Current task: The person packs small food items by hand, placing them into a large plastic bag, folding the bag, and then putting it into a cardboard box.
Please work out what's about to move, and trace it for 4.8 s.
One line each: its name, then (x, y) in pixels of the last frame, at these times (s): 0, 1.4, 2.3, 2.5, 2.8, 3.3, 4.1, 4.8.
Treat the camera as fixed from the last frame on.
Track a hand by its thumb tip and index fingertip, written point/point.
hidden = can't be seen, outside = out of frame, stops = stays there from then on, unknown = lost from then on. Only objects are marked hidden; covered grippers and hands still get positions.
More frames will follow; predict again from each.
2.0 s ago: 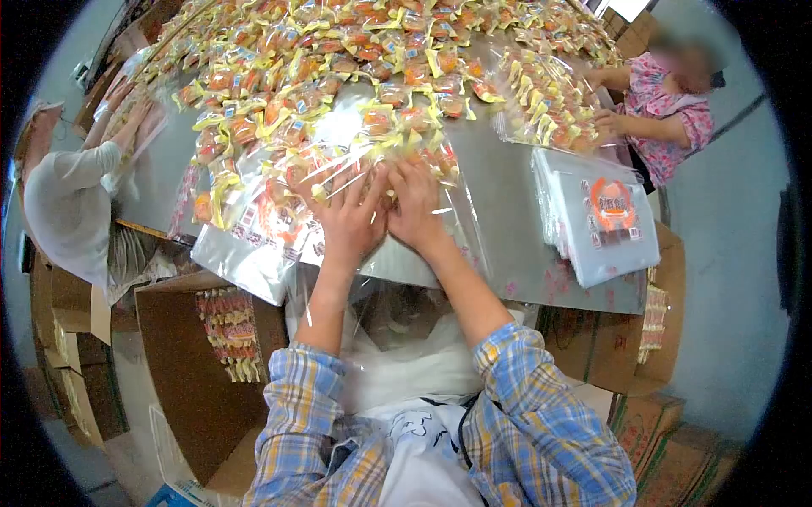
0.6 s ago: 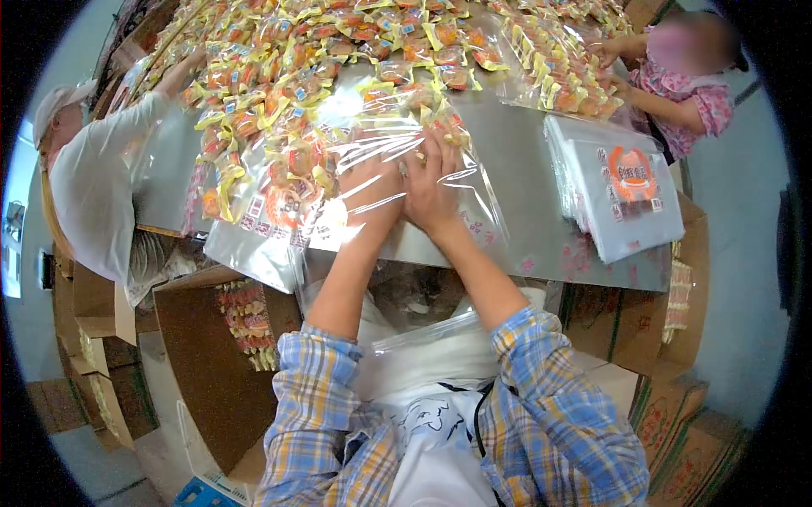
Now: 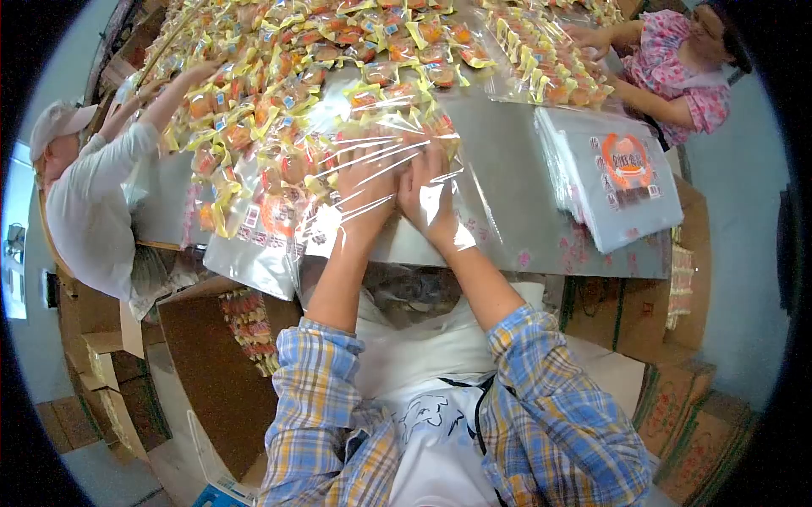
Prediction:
clear printed plastic bag: (396, 215) (387, 218) (367, 229) (366, 227) (367, 223) (367, 224) (371, 223) (373, 221)
row of yellow-wrapped cakes: (383, 139) (375, 147) (352, 155) (354, 154) (352, 152) (354, 153) (357, 148) (362, 146)
left hand: (397, 164)/(396, 137) (355, 179)/(329, 156) (315, 199)/(313, 164) (326, 200)/(317, 158) (347, 200)/(316, 157) (335, 192)/(306, 153) (339, 176)/(322, 147) (348, 170)/(335, 142)
right hand: (409, 169)/(407, 141) (398, 173)/(390, 136) (355, 177)/(340, 156) (354, 165)/(346, 154) (354, 164)/(350, 154) (357, 159)/(354, 147) (362, 163)/(353, 139) (359, 157)/(354, 135)

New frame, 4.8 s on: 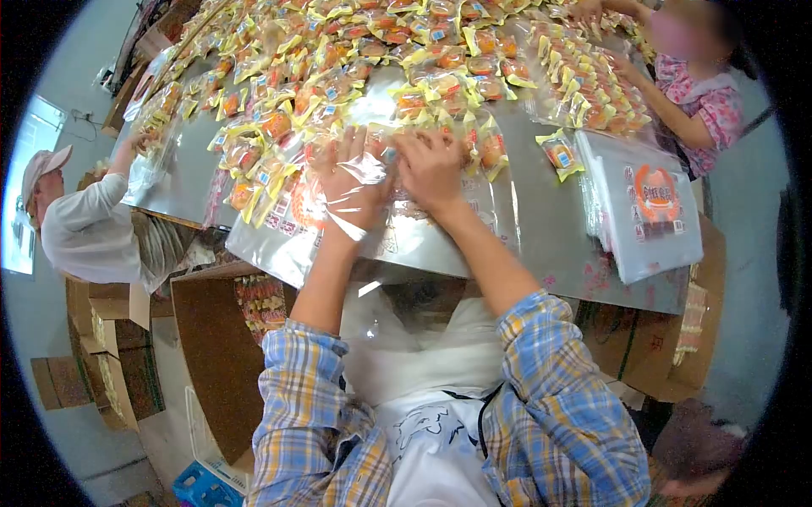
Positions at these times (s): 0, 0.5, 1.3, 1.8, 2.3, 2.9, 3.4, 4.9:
clear printed plastic bag: (409, 226) (411, 225) (417, 225) (422, 216) (420, 214) (427, 210) (431, 205) (426, 211)
row of yellow-wrapped cakes: (406, 148) (407, 148) (410, 147) (417, 142) (416, 146) (422, 144) (424, 142) (405, 146)
left hand: (389, 171)/(379, 141) (391, 164)/(385, 140) (371, 173)/(357, 141) (377, 170)/(366, 142) (392, 166)/(395, 145) (405, 169)/(394, 143) stops
right hand: (401, 159)/(398, 137) (415, 160)/(408, 138) (395, 169)/(390, 145) (403, 170)/(395, 141) (411, 165)/(414, 133) (418, 161)/(424, 138) (440, 189)/(468, 143) (543, 189)/(554, 164)

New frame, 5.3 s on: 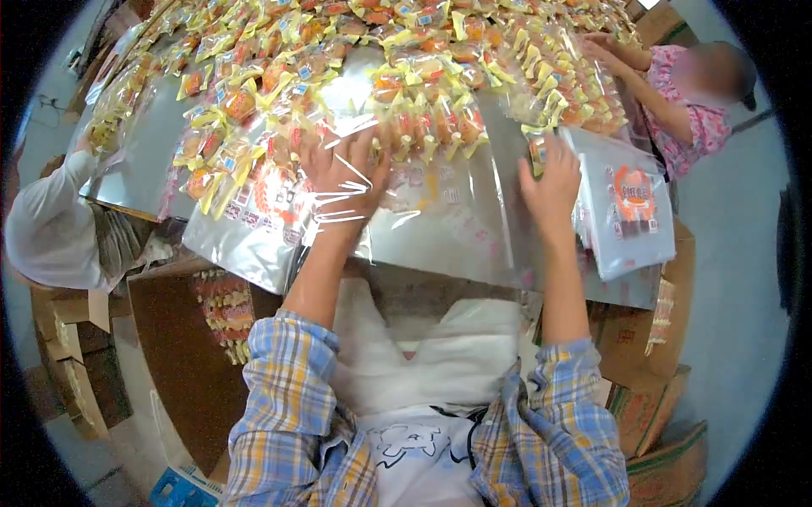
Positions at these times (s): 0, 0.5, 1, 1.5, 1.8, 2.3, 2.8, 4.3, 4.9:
yellow-wrapped cake: (538, 150) (540, 306) (406, 267) (410, 178) (401, 176) (398, 168) hidden hidden hidden
left hand: (383, 154)/(372, 129) (383, 149)/(368, 131) (386, 150)/(366, 125) (378, 162)/(368, 133) (366, 152)/(363, 129) (371, 163)/(364, 145) (360, 158)/(353, 139) (372, 149)/(376, 113) (382, 144)/(383, 117)
right hand: (524, 163)/(545, 133) (565, 302)/(531, 264) (412, 270)/(425, 232) (381, 178)/(424, 139) (383, 184)/(415, 147) (383, 180)/(386, 148) (392, 153)/(405, 135) (387, 147)/(389, 121) (422, 141)/(417, 119)

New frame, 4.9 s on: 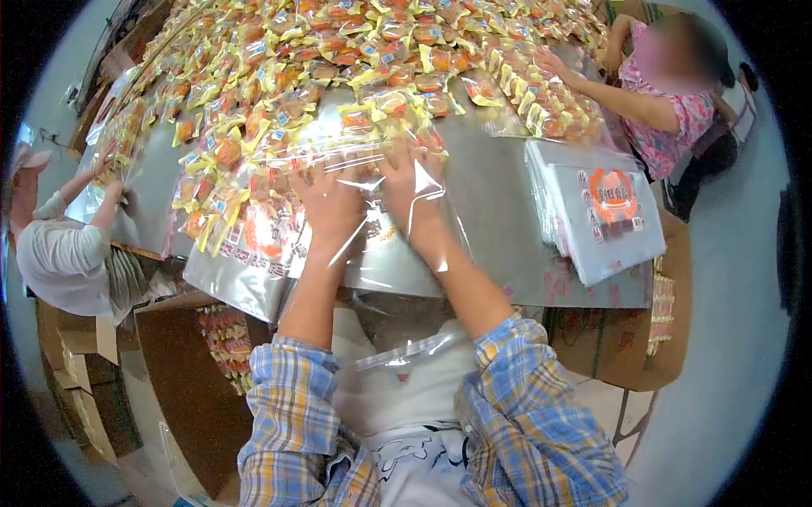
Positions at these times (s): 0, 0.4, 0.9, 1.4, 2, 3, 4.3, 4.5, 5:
clear printed plastic bag: (376, 234) (365, 229) (379, 252) (381, 258) (377, 261) (358, 268) (363, 256) (358, 262) (370, 261)
row of yellow-wrapped cakes: (362, 167) (351, 165) (361, 185) (367, 194) (370, 197) (360, 199) (366, 186) (362, 187) (370, 187)
left hand: (353, 180)/(351, 155) (368, 181)/(353, 155) (411, 204)/(405, 167) (441, 219)/(437, 180) (445, 229)/(445, 202) (309, 350)/(303, 339) (292, 347)/(292, 338) (283, 345)/(283, 337) (287, 343)/(281, 331)
right hand: (387, 174)/(381, 154) (381, 176)/(383, 143) (407, 285)/(414, 254) (413, 298)/(418, 264) (421, 302)/(427, 267) (364, 237)/(354, 200) (379, 199)/(366, 164) (392, 209)/(381, 168) (380, 238)/(364, 209)

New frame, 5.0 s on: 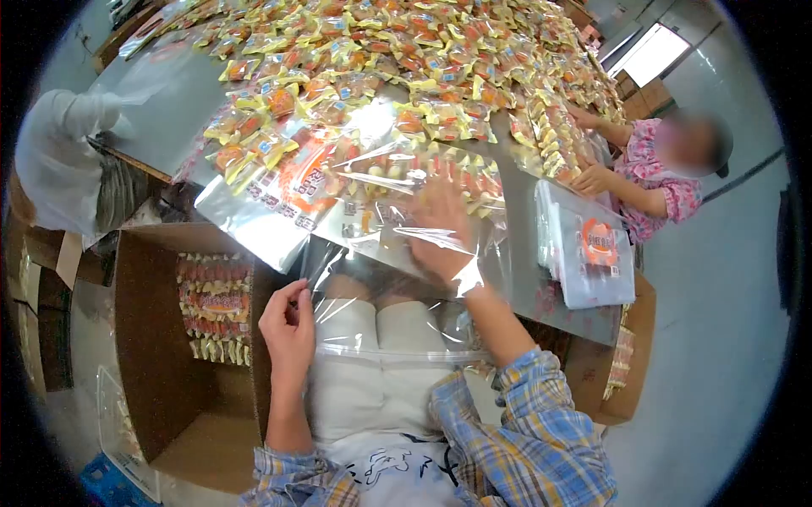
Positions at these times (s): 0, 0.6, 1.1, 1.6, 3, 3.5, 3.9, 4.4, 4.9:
row of yellow-wrapped cakes: (421, 174) (428, 170) (436, 170) (440, 167) (431, 172) (424, 176) (420, 176) (422, 176) (410, 185)
handful of yellow-wrapped cakes: (434, 122) (434, 122) (434, 122) (434, 122) (434, 122) (434, 122) (434, 122) (434, 122) (414, 118)
left hand: (304, 294)/(301, 280) (439, 345)/(448, 332) (456, 316)/(455, 312) (459, 298)/(454, 267) (443, 223)/(447, 189) (330, 362)/(329, 354) (319, 314)/(344, 303) (343, 296)/(340, 294) (353, 281)/(350, 275)
right hand: (414, 221)/(412, 189) (448, 216)/(461, 198) (451, 225)/(461, 193) (458, 226)/(469, 199) (443, 225)/(455, 186) (438, 253)/(434, 223) (472, 284)/(479, 253) (441, 142)/(462, 96) (401, 126)/(418, 90)

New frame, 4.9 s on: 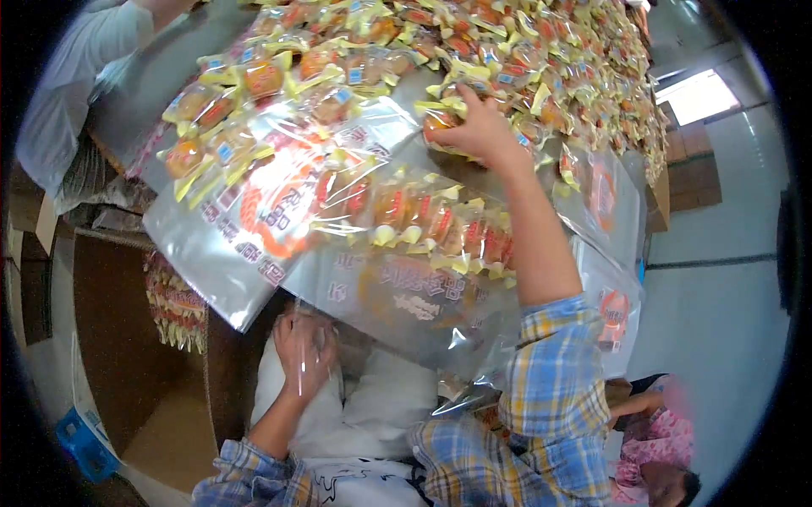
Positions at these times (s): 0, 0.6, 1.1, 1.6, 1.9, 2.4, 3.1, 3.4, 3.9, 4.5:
clear printed plastic bag: (409, 294) (404, 294) (401, 297) (398, 295) (397, 296) (399, 300) (412, 293) (416, 310) (437, 334) (465, 398)
row of yellow-wrapped cakes: (421, 218) (416, 214) (413, 218) (405, 214) (405, 212) (413, 236) (430, 217) (448, 234) (469, 265) (504, 336)
handful of yellow-wrapped cakes: (447, 124) (457, 104) (445, 102) (425, 96) (425, 106) (427, 98) (446, 87) (530, 127) (590, 199) (453, 484)
left hand: (328, 330)/(325, 322) (333, 340)/(332, 335) (331, 336)/(329, 331) (343, 337)/(340, 333) (333, 340)/(333, 333) (341, 343)/(331, 336) (318, 339)/(320, 338) (271, 355)/(260, 341) (343, 365)/(363, 352) (387, 405)/(384, 403)
right hand: (427, 137)/(461, 88) (453, 126)/(457, 86) (436, 112)/(443, 67) (431, 121)/(436, 61) (437, 121)/(437, 65) (438, 108)/(414, 69) (461, 96)/(448, 59) (528, 159)/(541, 98) (585, 218)/(612, 187) (446, 500)/(455, 478)

